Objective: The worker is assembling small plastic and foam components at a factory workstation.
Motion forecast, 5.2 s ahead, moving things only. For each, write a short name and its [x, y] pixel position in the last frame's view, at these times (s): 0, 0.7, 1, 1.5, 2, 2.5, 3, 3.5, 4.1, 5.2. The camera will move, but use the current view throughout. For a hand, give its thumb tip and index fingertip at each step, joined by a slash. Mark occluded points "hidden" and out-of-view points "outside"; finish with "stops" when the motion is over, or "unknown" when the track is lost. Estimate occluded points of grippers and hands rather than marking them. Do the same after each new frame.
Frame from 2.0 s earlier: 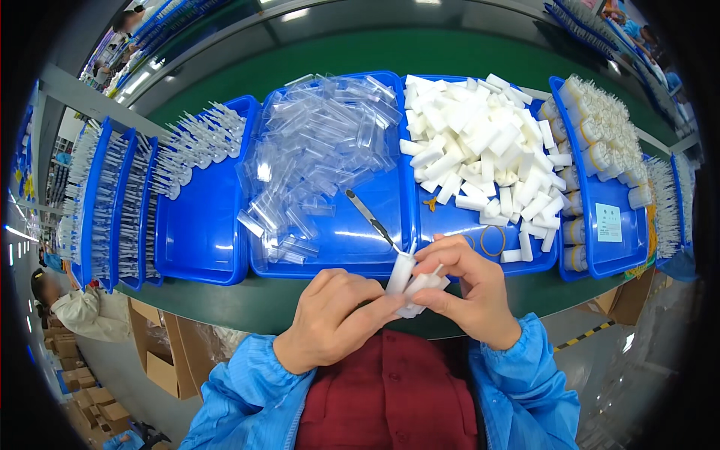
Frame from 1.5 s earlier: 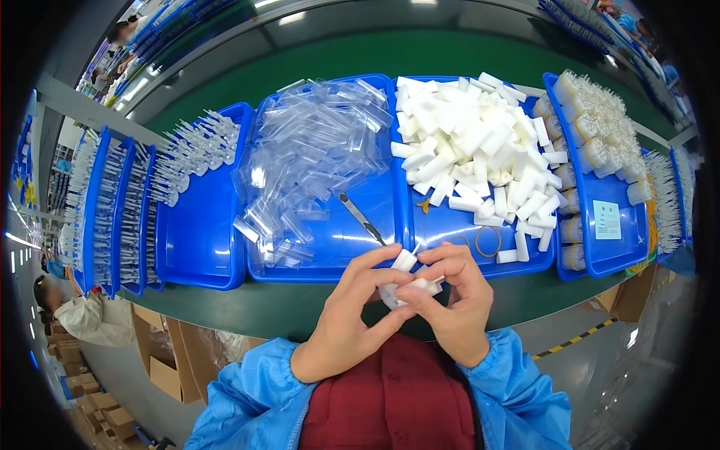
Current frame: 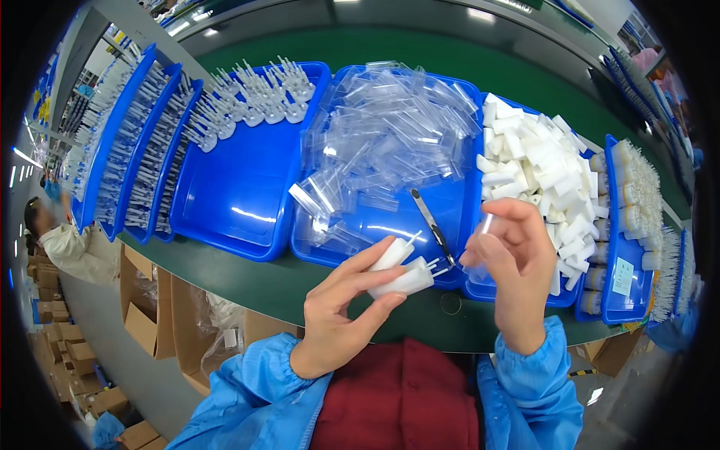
white pronged plastic holder with foam pieces: [399, 270] [423, 281] [418, 279] [444, 280] [437, 292] [332, 240] [351, 240] [369, 250] [415, 275] [437, 254]
clear plastic sleeve: [480, 245] [470, 282] [460, 283] [453, 289] [448, 303] hidden hidden hidden hidden hidden
clear plastic sleeve: hidden hidden hidden hidden hidden hidden [415, 241] [417, 239] [461, 271] [465, 246]
left hand: [396, 297]/[396, 267] [425, 303]/[433, 282] [420, 292]/[425, 272] [426, 311]/[432, 270] [418, 318]/[422, 279] [326, 258]/[320, 230] [351, 264]/[342, 235] [365, 274]/[362, 244] [410, 297]/[415, 268] [433, 272]/[440, 241]
right hand: [478, 241]/[485, 208] [453, 290]/[487, 260] [453, 285]/[481, 257] [462, 283]/[486, 252] [445, 316]/[463, 274] [378, 194]/[370, 172] [428, 237]/[429, 225] [430, 246]/[430, 222] [444, 276]/[474, 247] [459, 271]/[495, 216]

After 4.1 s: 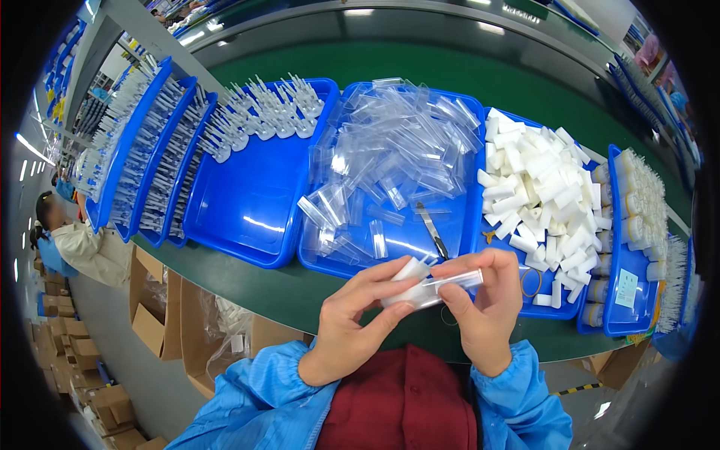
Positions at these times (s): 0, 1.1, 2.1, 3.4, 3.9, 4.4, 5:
white pronged plastic holder with foam pieces: [412, 286] [434, 266] [447, 286] [378, 250] [438, 273] [431, 281] [426, 274]
clear plastic sleeve: [456, 282] [461, 258] [455, 291] hidden hidden hidden hidden
clear plastic sleeve: hidden hidden hidden [429, 243] [488, 272] [471, 294] [445, 276]
left hand: [407, 306]/[412, 278] [430, 283]/[438, 254] [423, 295]/[426, 260] [380, 277]/[382, 245] [436, 298]/[449, 268] [433, 297]/[442, 275] [422, 299]/[427, 263]
right hand: [439, 287]/[469, 259] [455, 282]/[490, 229] [436, 307]/[470, 262] [436, 259]/[439, 233] [485, 277]/[510, 246] [458, 297]/[487, 275] [442, 297]/[465, 244]

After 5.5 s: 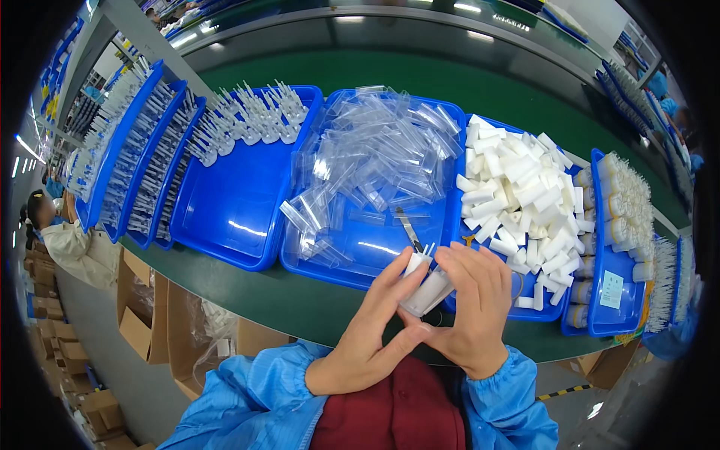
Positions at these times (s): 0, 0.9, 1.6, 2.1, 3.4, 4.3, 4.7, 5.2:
white pronged plastic holder with foam pieces: [423, 285] [381, 275] [374, 276] [354, 266] [398, 291] [406, 291] [405, 282] [413, 297]
clear plastic sleeve: hidden hidden [392, 239] [391, 242] [435, 297] [435, 288] [425, 280] [421, 301]
left hand: [424, 326]/[419, 265] [372, 299]/[374, 269] [366, 299]/[366, 269] [344, 292]/[339, 266] [399, 309]/[400, 291] [389, 307]/[389, 266] [391, 302]/[385, 264] [398, 315]/[398, 272]
right hand: [409, 304]/[444, 254] [426, 238]/[413, 211] [404, 249]/[398, 227] [403, 250]/[404, 233] [421, 295]/[443, 282] [421, 290]/[438, 265] [396, 308]/[453, 236] [408, 314]/[429, 267]

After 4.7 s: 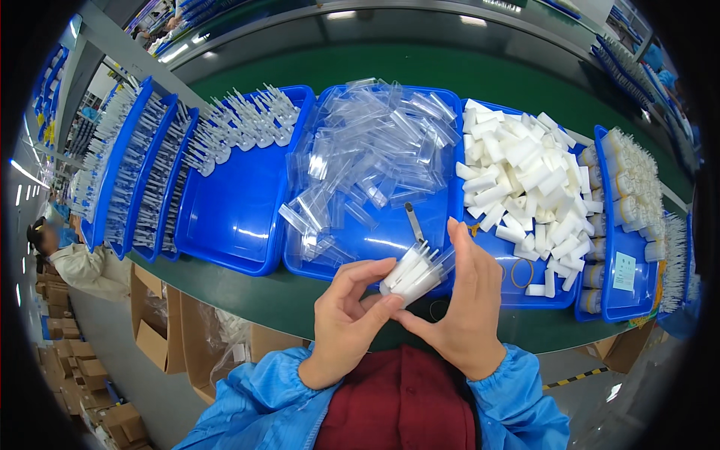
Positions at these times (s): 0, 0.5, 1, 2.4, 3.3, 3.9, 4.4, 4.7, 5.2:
white pronged plastic holder with foam pieces: [409, 278] [418, 292] [406, 291] [325, 270] [395, 291] [392, 293] [401, 276] [418, 277] [419, 310]
clear plastic sleeve: [430, 274] [426, 296] hidden hidden hidden hidden hidden hidden hidden
clear plastic sleeve: hidden hidden hidden [366, 247] [429, 283] [429, 300] [411, 277] [426, 279] hidden
left hand: [396, 299]/[388, 261] [403, 312]/[401, 268] [406, 320]/[408, 283] [327, 289]/[315, 259] [388, 309]/[392, 283] [396, 308]/[397, 289] [392, 305]/[391, 265] [414, 328]/[407, 261] [418, 313]/[428, 288]
right hand: [402, 305]/[455, 227] [415, 310]/[431, 261] [419, 317]/[430, 273] [391, 251]/[383, 230] [431, 281]/[443, 258] [421, 300]/[446, 281] [413, 300]/[434, 245] [400, 298]/[438, 235] [410, 328]/[421, 279]

